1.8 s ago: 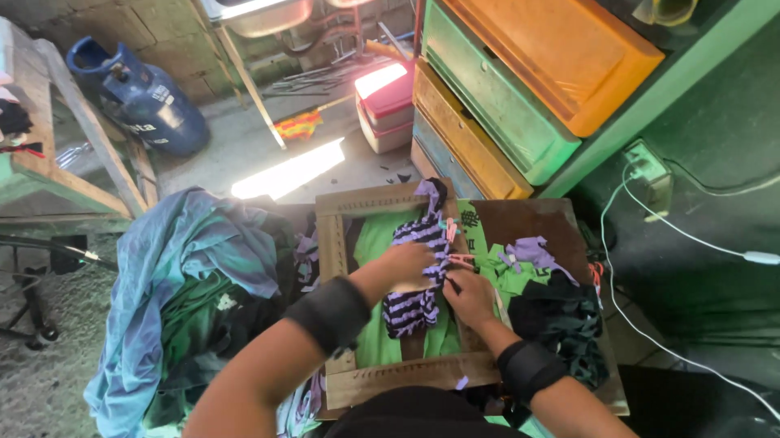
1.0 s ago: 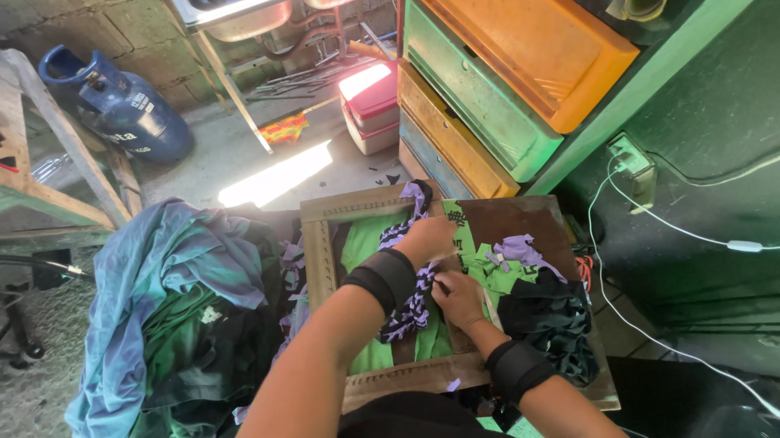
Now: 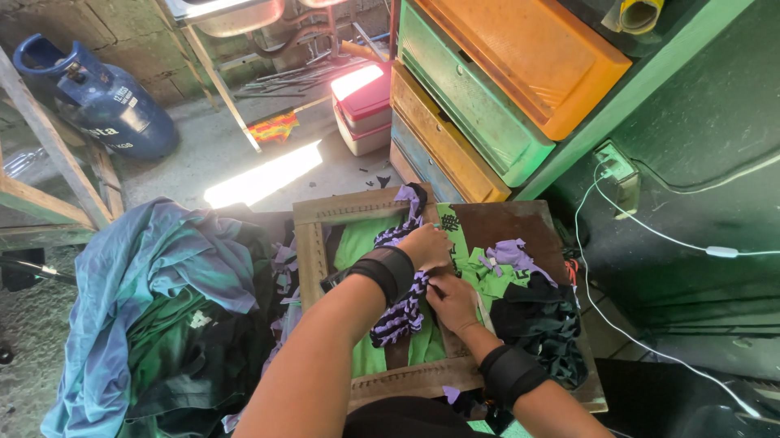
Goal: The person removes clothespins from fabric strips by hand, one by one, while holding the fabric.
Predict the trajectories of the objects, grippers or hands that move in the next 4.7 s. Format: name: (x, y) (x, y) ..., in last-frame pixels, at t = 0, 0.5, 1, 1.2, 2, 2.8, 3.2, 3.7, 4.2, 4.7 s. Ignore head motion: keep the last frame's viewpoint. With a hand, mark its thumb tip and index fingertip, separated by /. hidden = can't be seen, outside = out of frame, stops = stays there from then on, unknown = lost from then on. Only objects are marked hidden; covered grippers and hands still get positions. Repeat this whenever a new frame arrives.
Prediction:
pink clothespin: hidden hidden hidden hidden (379, 269) (382, 266) (383, 264) (383, 263) (378, 261) (357, 266)
left hand: (438, 259)/(435, 258) (433, 260)/(435, 258) (430, 276)/(429, 265) (430, 270)/(425, 272) (433, 276)/(434, 270) (435, 266)/(433, 263) (435, 258)/(432, 260) (431, 256)/(428, 257) (428, 258)/(424, 259) (438, 288)/(420, 275)
right hand: (427, 287)/(431, 281) (428, 285)/(431, 278) (433, 289)/(430, 280) (433, 294)/(428, 287) (431, 278)/(444, 276) (425, 272)/(429, 268) (431, 268)/(436, 264) (431, 267)/(432, 262) (423, 262)/(439, 260) (430, 269)/(434, 259)

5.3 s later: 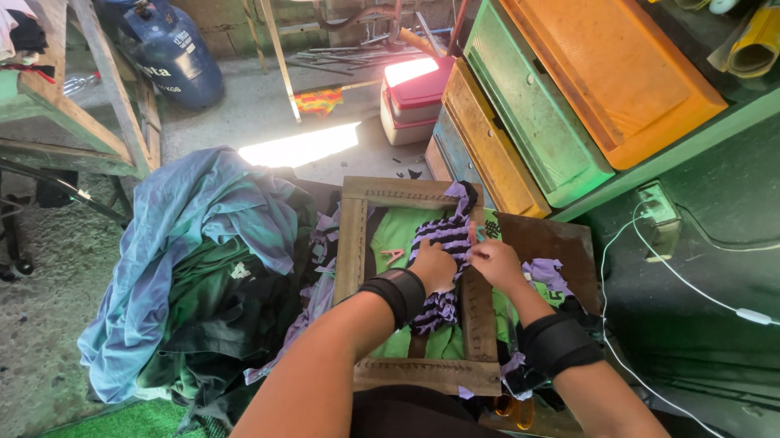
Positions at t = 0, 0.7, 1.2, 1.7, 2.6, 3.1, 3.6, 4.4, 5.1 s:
pink clothespin: (473, 232) (470, 241) (468, 247) (466, 251) (475, 251) (478, 245) (476, 248) (473, 252) hidden
left hand: (446, 287)/(443, 275) (481, 253)/(477, 252) (448, 255)/(460, 239) (456, 253)/(455, 247) (464, 257)/(470, 252) (473, 249)/(476, 250) (476, 244)/(471, 230) (473, 253)/(465, 242) (470, 257)/(465, 253)
right hand: (468, 258)/(472, 252) (462, 291)/(457, 278) stops

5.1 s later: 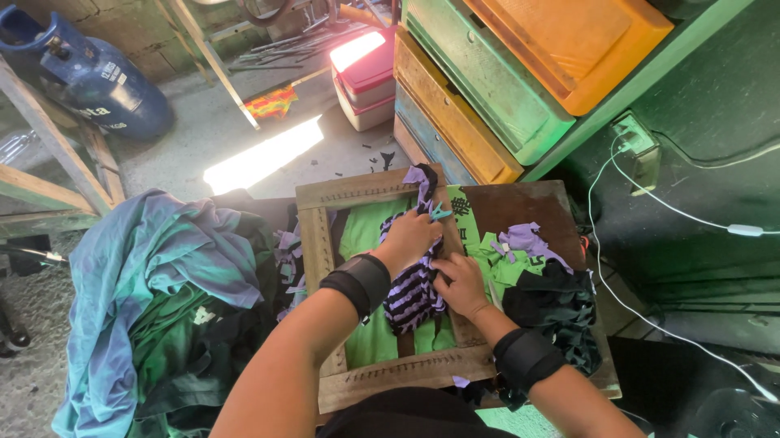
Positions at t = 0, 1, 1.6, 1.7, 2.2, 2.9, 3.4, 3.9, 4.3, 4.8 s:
left hand: (438, 236)/(433, 234) (447, 246)/(445, 247) (442, 240)/(451, 237) (441, 243)/(443, 240) (436, 257)/(435, 254) (441, 255)/(442, 246) (445, 248)/(440, 245) (441, 233)/(440, 231) (442, 236)/(440, 236) (433, 237)/(433, 236)
right hand: (438, 276)/(432, 263) (439, 275)/(427, 259) (434, 275)/(430, 260) (435, 275)/(431, 260) (442, 268)/(442, 261) (445, 253)/(452, 247) (448, 245)/(451, 241) (438, 245)/(441, 240) (434, 246)/(441, 239) (442, 243)/(445, 234)

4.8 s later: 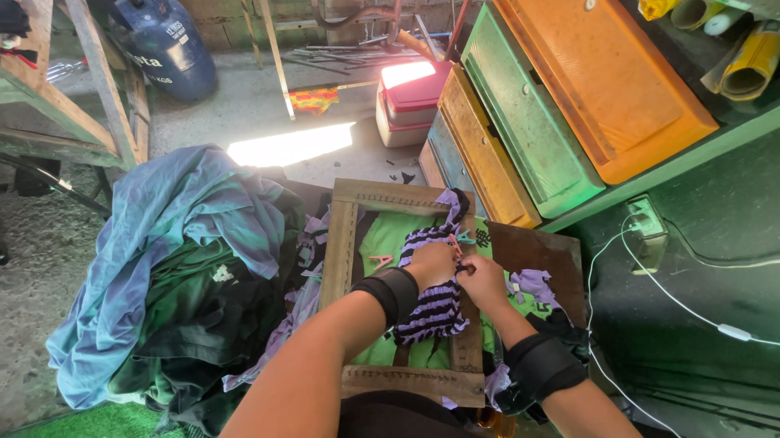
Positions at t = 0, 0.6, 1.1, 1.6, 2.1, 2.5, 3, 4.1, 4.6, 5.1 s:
pink clothespin: (455, 245) (455, 245) (455, 245) (455, 245) (455, 245) (455, 245) (455, 244) (454, 229) stops
left hand: (452, 263)/(451, 262) (444, 265)/(446, 263) (451, 261)/(450, 262) (454, 270)/(460, 261) (454, 260)/(459, 254) (455, 235)/(469, 227) (449, 245)/(449, 237) (453, 229)/(449, 221) (466, 258)/(464, 261) (466, 256)/(470, 253)
right hand: (460, 271)/(465, 263) (459, 275)/(460, 270) (456, 276)/(460, 271) (466, 264)/(461, 260) (457, 265)/(458, 268) (454, 283)/(457, 273) (457, 287)/(458, 274) stops

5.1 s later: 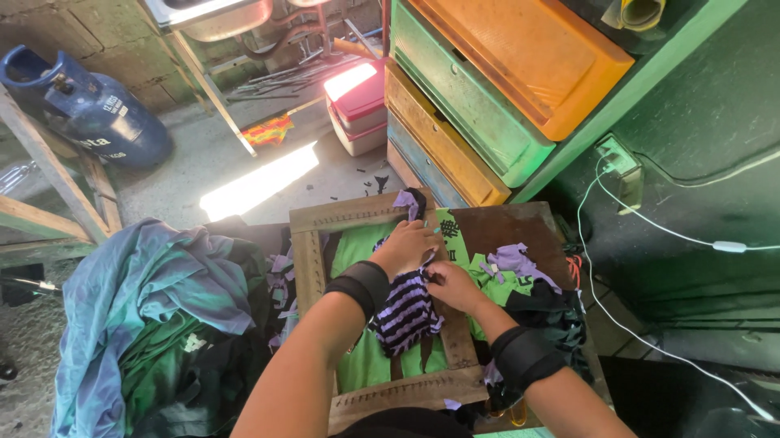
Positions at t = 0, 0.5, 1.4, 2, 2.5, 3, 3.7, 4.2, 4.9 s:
left hand: (428, 254)/(432, 250) (431, 262)/(430, 262) (428, 259)/(435, 257) (431, 252)/(428, 250) (427, 254)/(425, 257) (428, 250)/(425, 244) (424, 241)/(416, 245) (425, 246)/(421, 247) (418, 232)/(418, 231)
right hand: (426, 286)/(430, 276) (431, 284)/(432, 275) (425, 259)/(430, 252) (427, 254)/(429, 248) (414, 265)/(420, 254) (418, 260)/(424, 256) (425, 248)/(425, 251) (420, 247)/(423, 246) (416, 297)/(406, 267)

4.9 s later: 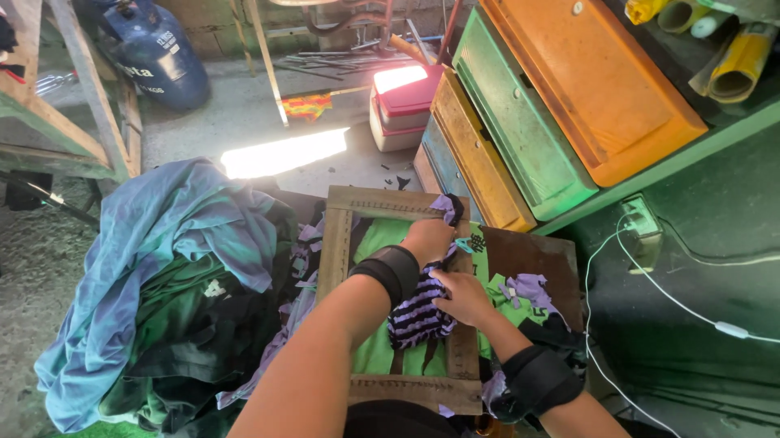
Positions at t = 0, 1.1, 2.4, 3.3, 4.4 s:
left hand: (449, 240)/(448, 240) (450, 266)/(450, 258) (453, 263)/(454, 259) (452, 263)/(449, 264) (455, 260)/(457, 257)
right hand: (434, 303)/(431, 271) (439, 299)/(435, 278) (455, 265)/(462, 260) (452, 271)/(458, 267) (457, 258)/(458, 257)

